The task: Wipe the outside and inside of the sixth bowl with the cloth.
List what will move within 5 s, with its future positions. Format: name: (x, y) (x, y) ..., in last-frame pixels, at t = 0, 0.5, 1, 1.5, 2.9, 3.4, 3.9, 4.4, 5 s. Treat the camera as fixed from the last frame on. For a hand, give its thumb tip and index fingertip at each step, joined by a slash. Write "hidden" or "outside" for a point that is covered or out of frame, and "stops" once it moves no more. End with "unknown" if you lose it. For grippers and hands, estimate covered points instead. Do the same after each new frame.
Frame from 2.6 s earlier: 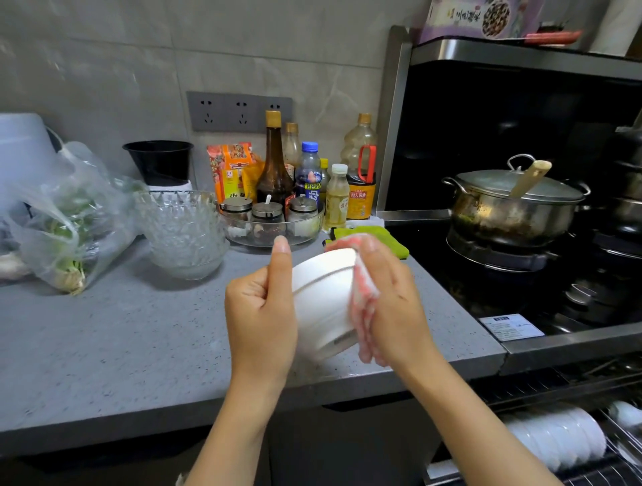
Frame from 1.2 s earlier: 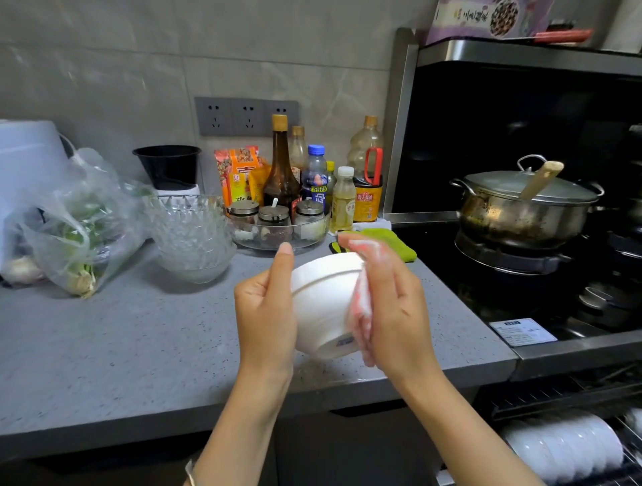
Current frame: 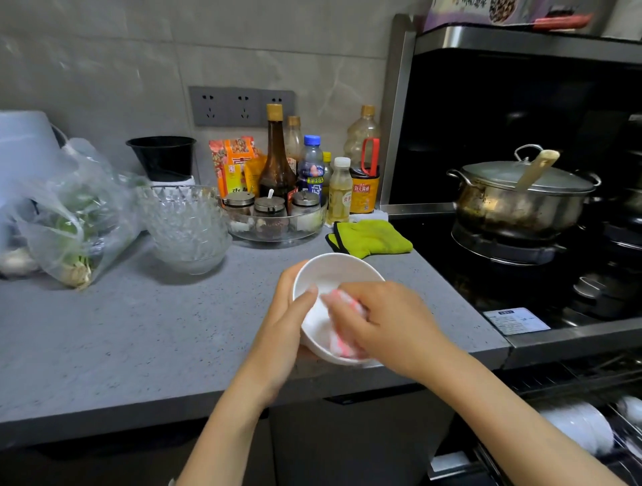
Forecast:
white ceramic bowl: (333, 303) (322, 302) (346, 288) (327, 297) (323, 302) (326, 308) (326, 311) (327, 332) (338, 344)
pink and white striped cloth: (344, 323) (322, 330) (337, 312) (313, 321) (313, 322) (330, 320) (335, 317) (341, 322) (339, 367)
left hand: (321, 287)/(325, 261) (281, 285)/(298, 268) (319, 291)/(323, 279) (293, 291)/(302, 281) (293, 275)/(308, 267) (295, 268)/(314, 259) (305, 279)/(318, 266) (311, 290)/(327, 287) (324, 293)/(338, 298)
right hand: (324, 294)/(340, 325) (319, 357)/(315, 334) (352, 364)/(320, 322) (332, 358)/(303, 328) (334, 344)/(304, 324) (349, 337)/(321, 325) (357, 339)/(332, 321) (368, 350)/(340, 330) (354, 394)/(326, 366)

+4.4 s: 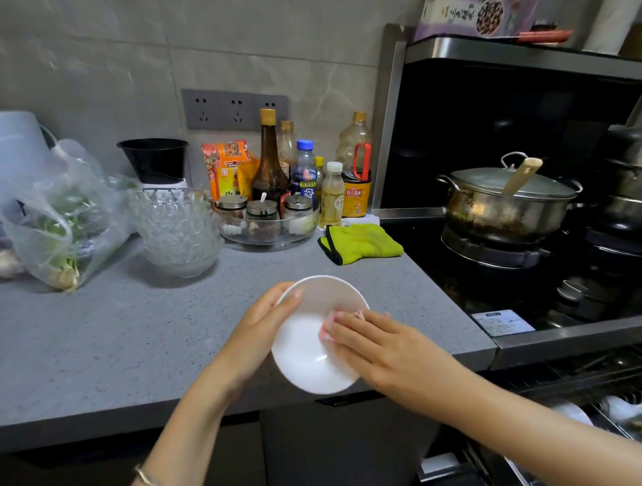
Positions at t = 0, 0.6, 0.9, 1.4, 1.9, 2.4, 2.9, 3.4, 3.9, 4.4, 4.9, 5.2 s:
white ceramic bowl: (319, 334) (330, 346) (322, 327) (331, 319) (324, 299) (327, 275) (316, 269) (307, 276) (306, 267) (311, 255) (302, 272) (324, 280)
pink and white striped cloth: (333, 324) (331, 368) (330, 330) (330, 328) (353, 347) (390, 278) (376, 298) (324, 249) (326, 250) (343, 242) (402, 312) (410, 313)
left hand: (303, 292)/(319, 289) (316, 295)/(329, 300) (305, 283)/(322, 287) (306, 276)/(323, 275) (279, 243)/(318, 263) (278, 261)/(316, 266) (268, 245)/(300, 244) (270, 238)/(297, 239) (262, 229)/(296, 232) (268, 224)/(295, 225) (259, 248)/(277, 247) (282, 255)/(299, 255)
right hand: (359, 351)/(332, 332) (345, 394)/(318, 368) (328, 371)/(334, 322) (340, 354)/(325, 318) (326, 348)/(327, 348) (349, 277)/(327, 265) (374, 265)/(349, 273) (331, 269)/(314, 234) (331, 283)/(315, 241) (347, 265)/(332, 228) (389, 328)/(387, 284) (397, 337)/(394, 291)

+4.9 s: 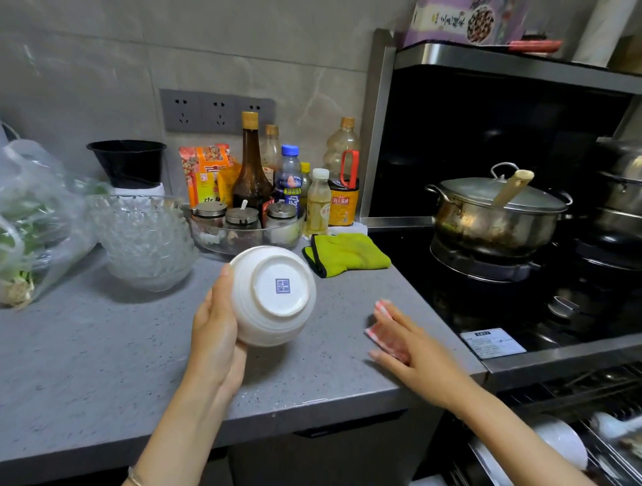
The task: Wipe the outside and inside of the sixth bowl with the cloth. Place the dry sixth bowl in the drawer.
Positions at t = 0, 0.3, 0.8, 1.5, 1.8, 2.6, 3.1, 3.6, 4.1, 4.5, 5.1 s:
white ceramic bowl: (271, 296) (294, 304) (553, 377) outside outside (589, 432) (575, 437) (579, 436) (575, 443) stops
pink and white striped cloth: (384, 335) (394, 337) (425, 338) stops
left hand: (227, 265)/(247, 263) (253, 273)/(272, 273) (544, 366)/(516, 340) (596, 442)/(585, 429) (607, 465)/(574, 421) (582, 485)/(560, 435) (580, 484)/(559, 434) (591, 467)/(563, 441) (597, 473)/(574, 427) outside/(627, 431) (459, 360)/(449, 324)
right hand: (370, 352)/(370, 302) (379, 363)/(378, 310) (594, 394)/(536, 355) outside outside/(638, 412) (584, 410)/(579, 412) (564, 421)/(560, 414) (567, 423)/(562, 422) (598, 413)/(589, 415) outside (510, 368)/(502, 337)

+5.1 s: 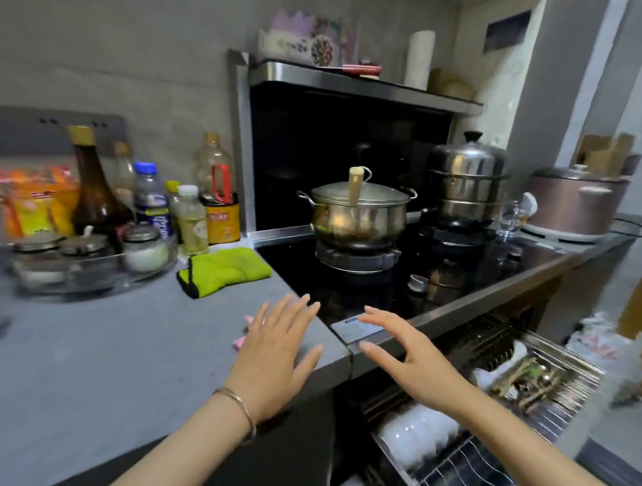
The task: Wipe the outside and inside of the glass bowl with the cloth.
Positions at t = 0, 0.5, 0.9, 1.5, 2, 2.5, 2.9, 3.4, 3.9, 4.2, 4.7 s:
pink and white striped cloth: (244, 334) (264, 343) (263, 333) (83, 307) outside outside outside (50, 299) (208, 251) (155, 247) (49, 350)
clear patterned glass bowl: hidden outside outside outside outside outside outside outside (135, 277) (164, 300) (141, 316)
left hand: (321, 349)/(316, 317) (246, 329)/(237, 330) (257, 324)/(253, 315) (77, 294)/(66, 255) outside outside outside outside (105, 236)/(109, 258) (132, 258)/(141, 282) (19, 267)/(96, 317)
right hand: (361, 344)/(353, 317) (261, 334)/(261, 322) (268, 333)/(266, 283) (89, 294)/(86, 294) outside outside outside (42, 296)/(40, 295) (203, 208)/(199, 232) (154, 274)/(165, 233) (64, 299)/(58, 245)

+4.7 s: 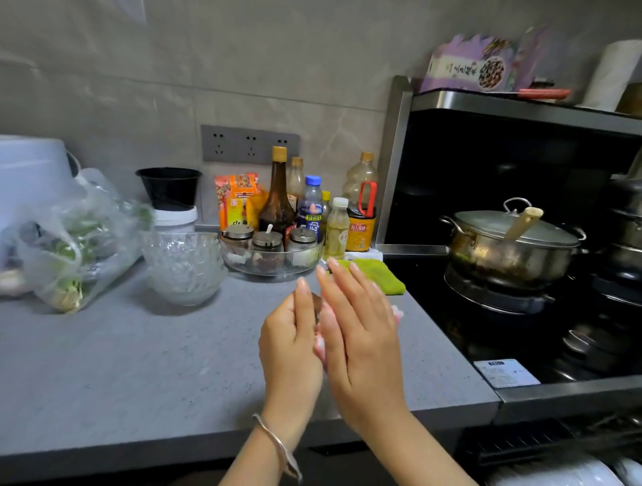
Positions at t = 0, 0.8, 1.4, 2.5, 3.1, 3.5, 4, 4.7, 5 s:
pink and white striped cloth: (323, 343) (366, 335) (326, 317) (359, 333) (329, 325) (340, 313) (361, 324) (307, 332) (353, 327)
clear patterned glass bowl: (337, 319) (318, 344) (309, 338) (311, 342) (309, 341) (315, 336) (319, 342) (314, 365) (314, 341)
left hand: (303, 277)/(330, 319) (260, 291)/(284, 336) (279, 268)/(277, 341) (262, 281)/(258, 349) (275, 271)/(276, 339) (284, 272)/(283, 345) (280, 264)/(291, 336) (296, 281)/(303, 348) (277, 269)/(270, 340)
right hand: (328, 306)/(319, 262) (350, 266)/(367, 318) (342, 280)/(311, 272) (345, 269)/(354, 325) (342, 293)/(314, 278) (349, 268)/(317, 296) (348, 267)/(369, 333) (321, 284)/(299, 266) (346, 266)/(351, 329)

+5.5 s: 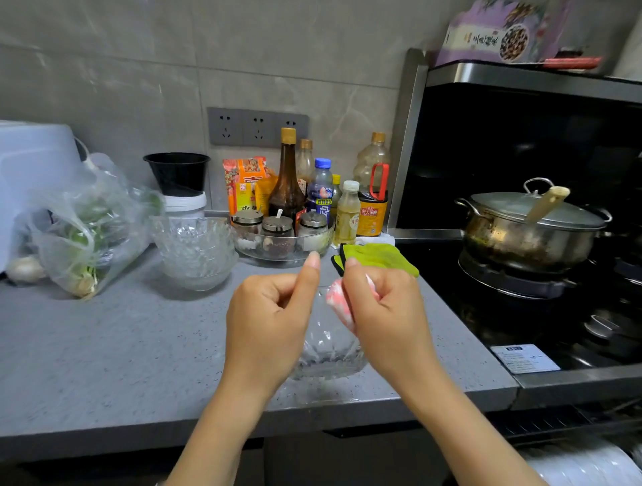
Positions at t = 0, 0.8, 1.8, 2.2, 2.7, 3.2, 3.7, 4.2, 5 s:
pink and white striped cloth: (344, 300) (306, 322) (341, 310) (360, 287) (372, 307) (348, 301) (307, 336) (312, 326) (377, 309)
clear patterned glass bowl: (326, 335) (308, 344) (318, 323) (325, 307) (321, 309) (328, 336) (307, 351) (312, 316) (338, 336)
left hand: (327, 253)/(293, 326) (293, 260)/(303, 327) (276, 247)/(282, 308) (274, 252)/(282, 312) (266, 248)/(290, 293) (326, 241)/(310, 322) (290, 252)/(309, 313) (291, 250)/(313, 326) (321, 246)/(325, 321)
right hand: (346, 258)/(352, 329) (318, 276)/(308, 241) (351, 268)/(320, 270) (368, 248)/(343, 224) (368, 242)/(342, 283) (339, 256)/(367, 323) (320, 275)/(313, 234) (331, 267)/(318, 227) (371, 255)/(389, 324)

